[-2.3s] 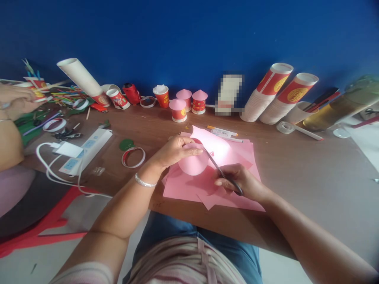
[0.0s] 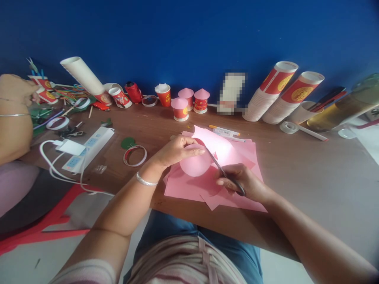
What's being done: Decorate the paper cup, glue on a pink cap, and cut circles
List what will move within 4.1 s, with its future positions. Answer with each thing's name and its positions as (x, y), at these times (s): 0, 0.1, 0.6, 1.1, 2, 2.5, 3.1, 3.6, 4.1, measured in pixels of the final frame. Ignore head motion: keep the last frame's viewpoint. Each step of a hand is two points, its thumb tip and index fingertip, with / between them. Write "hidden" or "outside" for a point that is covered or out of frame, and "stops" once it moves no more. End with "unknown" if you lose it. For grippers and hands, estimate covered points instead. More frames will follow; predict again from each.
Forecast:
black-handled scissors: (224, 174) (224, 174) (224, 174) (225, 174) (227, 176) (227, 198) (255, 166) (230, 164) (247, 152)
pink paper circle: (195, 159) (195, 159) (195, 160) (194, 160) (195, 149) (189, 142) (216, 133) (204, 135) (220, 149)
pink paper sheet with circular cutouts: (217, 165) (217, 165) (217, 166) (218, 167) (219, 187) stops
left hand: (207, 151)/(201, 156) (207, 151)/(202, 155) (207, 153)/(202, 157) (207, 153)/(204, 156) (199, 137)/(196, 143) (195, 129)/(194, 128) (216, 125)/(210, 129) (203, 127)/(199, 130) (213, 153)/(216, 156)
right hand: (216, 185)/(225, 188) (216, 184)/(224, 188) (216, 186)/(222, 189) (216, 186)/(222, 188) (218, 188)/(221, 185) (223, 222)/(219, 203) (237, 167)/(242, 158) (239, 173)/(226, 161) (228, 155)/(221, 162)

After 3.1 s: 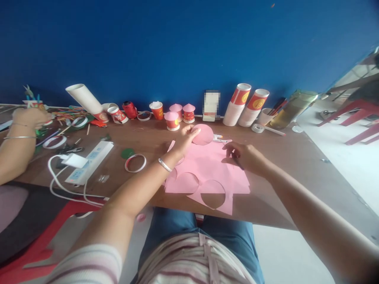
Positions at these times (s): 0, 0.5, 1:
black-handled scissors: (233, 156) (217, 159) (226, 146)
pink paper circle: (203, 135) (194, 138) (207, 147)
left hand: (201, 129)/(198, 133) (192, 132)/(190, 135) (202, 151)/(205, 153)
right hand: (222, 159)/(225, 153) (225, 166)/(214, 158) (213, 149)/(209, 158)

